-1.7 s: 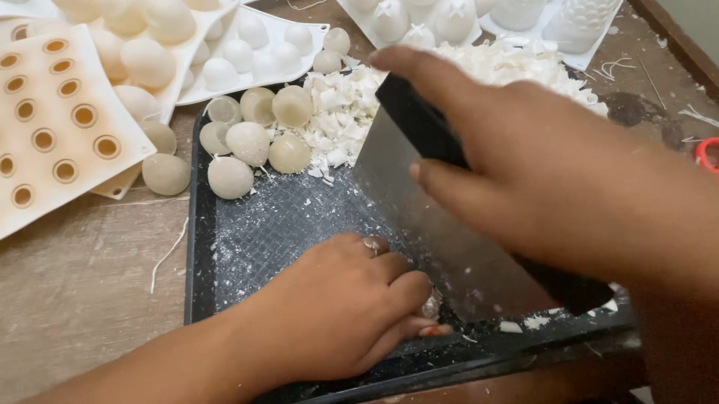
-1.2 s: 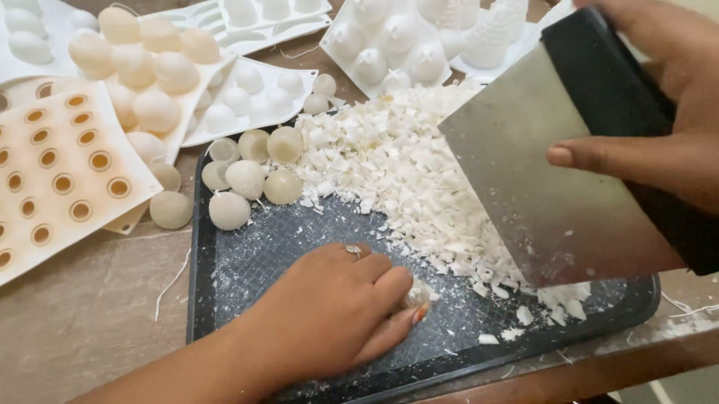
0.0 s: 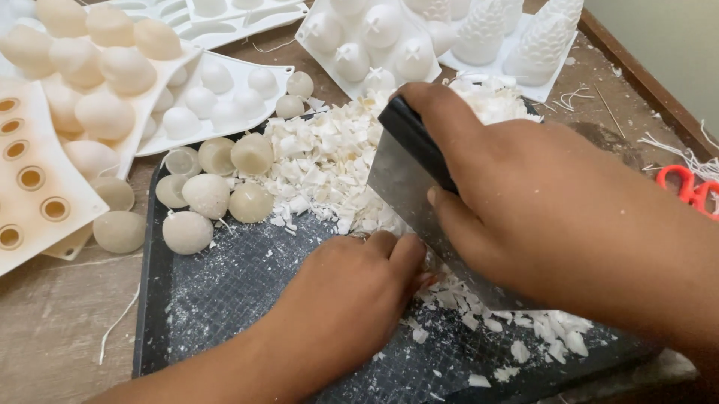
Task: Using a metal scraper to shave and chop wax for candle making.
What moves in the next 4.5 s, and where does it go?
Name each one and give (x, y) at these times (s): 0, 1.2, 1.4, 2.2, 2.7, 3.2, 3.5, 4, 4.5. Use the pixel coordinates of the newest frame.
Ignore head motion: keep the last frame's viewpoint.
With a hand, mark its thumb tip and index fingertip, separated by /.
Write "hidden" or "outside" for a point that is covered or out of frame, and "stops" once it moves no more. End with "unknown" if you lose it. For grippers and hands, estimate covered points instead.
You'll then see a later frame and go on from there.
metal scraper with black handle: (433, 202) (468, 213) (453, 214) (399, 179) (458, 217) (456, 211) (459, 212) (458, 207) (448, 207)
left hand: (411, 283)/(398, 266) (421, 283)/(399, 273) (425, 282)/(401, 271) (424, 285)/(405, 264) (427, 292)/(399, 278) (380, 281)/(413, 252) (391, 289)/(408, 257) (386, 290)/(396, 268) (383, 282)/(399, 263)
right hand: (441, 206)/(425, 90) (466, 199)/(481, 89) (469, 208)/(474, 99) (436, 213)/(423, 123) (462, 188)/(466, 107) (464, 191)/(467, 90) (465, 191)/(475, 83) (474, 198)/(484, 80) (465, 188)/(461, 81)

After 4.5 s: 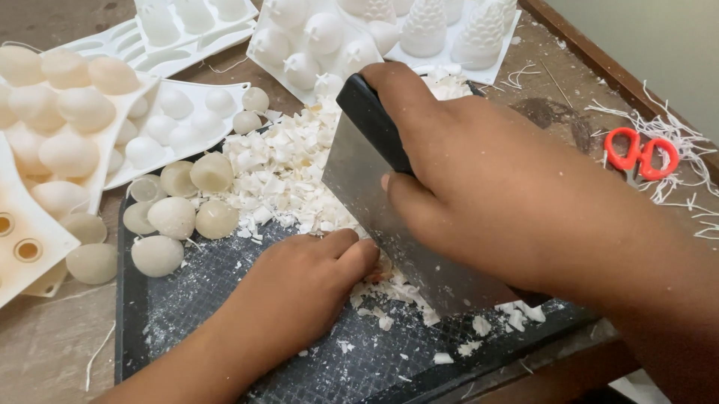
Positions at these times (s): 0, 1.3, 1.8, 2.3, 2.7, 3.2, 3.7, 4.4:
metal scraper with black handle: (393, 202) (442, 208) (389, 207) (309, 196) (417, 181) (441, 186) (456, 160) (438, 172)
left hand: (349, 282)/(362, 262) (358, 290)/(364, 271) (366, 280)/(373, 262) (383, 270)/(392, 247) (381, 272)/(376, 261) (391, 273)/(370, 262) (394, 259)/(368, 252) (393, 275)/(373, 261)
right hand: (405, 182)/(390, 78) (417, 179)/(408, 88) (393, 195)/(381, 99) (326, 243)/(286, 172) (427, 173)/(407, 78) (443, 176)/(444, 70) (457, 146)/(468, 40) (439, 163)/(444, 57)

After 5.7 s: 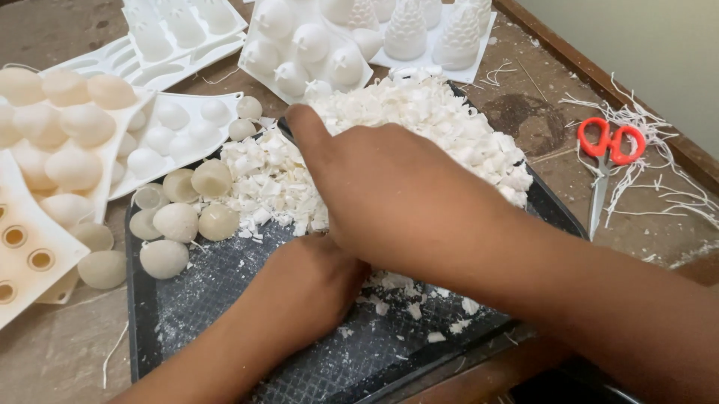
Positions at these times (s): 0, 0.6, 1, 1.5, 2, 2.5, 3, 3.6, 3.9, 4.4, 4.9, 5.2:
metal scraper with black handle: (288, 127) (403, 187) (365, 196) (380, 205) (404, 192) (411, 197) (368, 206) (442, 187) (410, 206) (442, 185) (423, 193) (380, 203)
left hand: (358, 277)/(356, 268) (355, 284)/(350, 265) (364, 275)/(353, 256) (353, 282)/(346, 265) (344, 291)/(349, 266) (349, 286)/(350, 266) (353, 280)/(356, 259) (361, 286)/(357, 265) (360, 286)/(357, 261) (376, 285)/(358, 270) (379, 287)/(363, 265) (369, 281)/(361, 265)
right hand: (355, 200)/(315, 118) (384, 172)/(373, 76) (379, 186)/(358, 96) (365, 177)/(347, 101) (379, 176)/(369, 68) (396, 177)/(384, 86) (374, 186)/(341, 99) (419, 161)/(415, 67) (392, 191)/(386, 98) (424, 154)/(398, 69) (391, 173)/(378, 86) (380, 188)/(356, 85)

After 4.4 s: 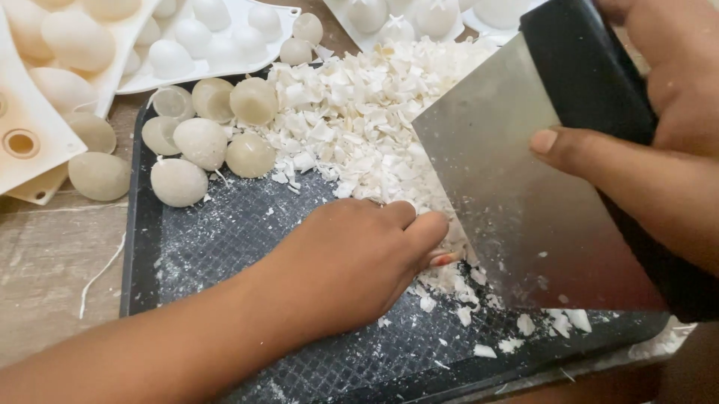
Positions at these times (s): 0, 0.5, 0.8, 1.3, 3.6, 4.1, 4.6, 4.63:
metal scraper with black handle: (550, 174) (519, 179) (469, 177) (435, 175) (599, 109) (602, 91) (614, 92) (619, 84)
rounded beige wax piece: hidden hidden hidden hidden (439, 239) (418, 206) (411, 195) (414, 196)
left hand: (434, 263)/(416, 242) (437, 265)/(423, 238) (425, 257)/(418, 238) (421, 255)/(419, 235) (416, 205)/(418, 241) (404, 178)/(403, 213) (390, 163)/(403, 201) (391, 164)/(404, 201)
right hand: (544, 135)/(547, 31) (492, 148)/(508, 47) (477, 160)/(487, 38) (443, 152)/(440, 61) (684, 79)/(642, 104) (690, 54)/(650, 73) (677, 115)/(629, 131) (669, 117)/(625, 138)

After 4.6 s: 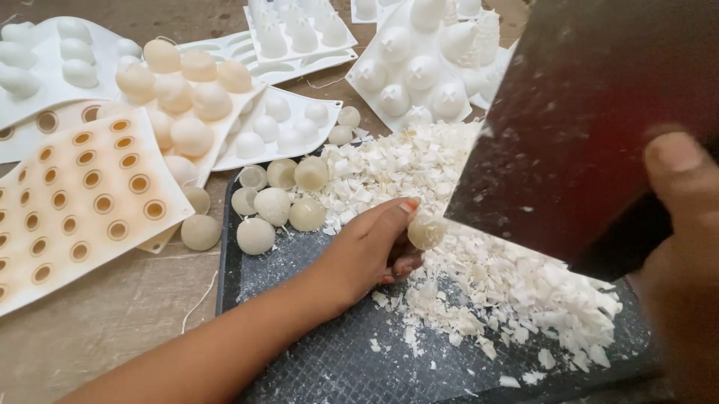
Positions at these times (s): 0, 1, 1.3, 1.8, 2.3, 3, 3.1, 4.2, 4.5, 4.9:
metal scraper with black handle: (590, 135) (552, 191) (554, 206) (560, 194) (436, 339) (480, 284) (441, 314) (482, 250) (415, 351) (480, 238)
rounded beige wax piece: (427, 231) (429, 226) (427, 220) (416, 208) (356, 158) stops
pile of white wax shavings: (466, 247) (466, 247) (466, 247) (466, 247) (456, 195) (443, 177) (444, 188) (412, 174) (442, 209) (450, 193)
left hand: (406, 204)/(419, 235) (407, 201)/(421, 233) (403, 199)/(416, 232) (393, 184)/(398, 228) (332, 153)/(342, 187) (331, 152)/(350, 171) (328, 151)/(353, 162) (334, 147)/(338, 187) (332, 145)/(340, 187) (333, 146)/(344, 180)
right hand: (632, 161)/(604, 177) (565, 194)/(622, 94) (572, 194)/(596, 88) (571, 181)/(592, 90) (439, 347)/(369, 287) (477, 286)/(416, 212) (460, 319)/(381, 263) (477, 248)/(435, 171) (441, 364)/(357, 306) (468, 231)/(433, 165)

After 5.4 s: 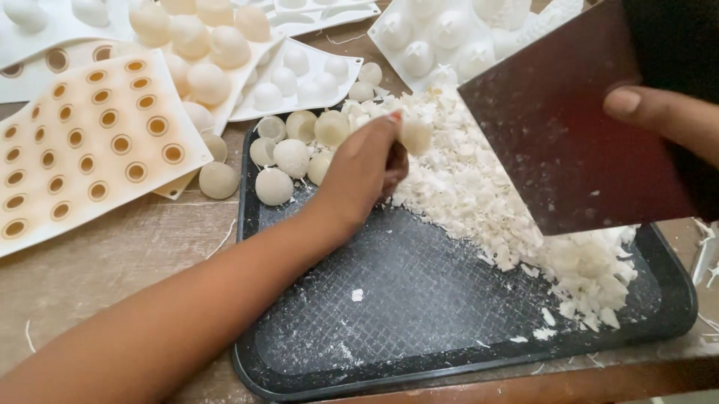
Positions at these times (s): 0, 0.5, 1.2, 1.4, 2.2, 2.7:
metal scraper with black handle: (595, 123) (570, 149) (538, 188) (511, 211) (507, 235) (506, 237)
rounded beige wax piece: (415, 136) (426, 195) (444, 289) (446, 287) stops
left hand: (390, 118)/(396, 155) (443, 322)/(420, 300) (440, 311)/(413, 287) (441, 310)/(414, 286) (446, 302)/(423, 281) (446, 302)/(422, 280)
right hand: (596, 109)/(606, 92) (583, 133)/(604, 44) (542, 173)/(555, 97) (519, 201)/(522, 124) (512, 214)/(492, 141) (503, 215)/(476, 151)

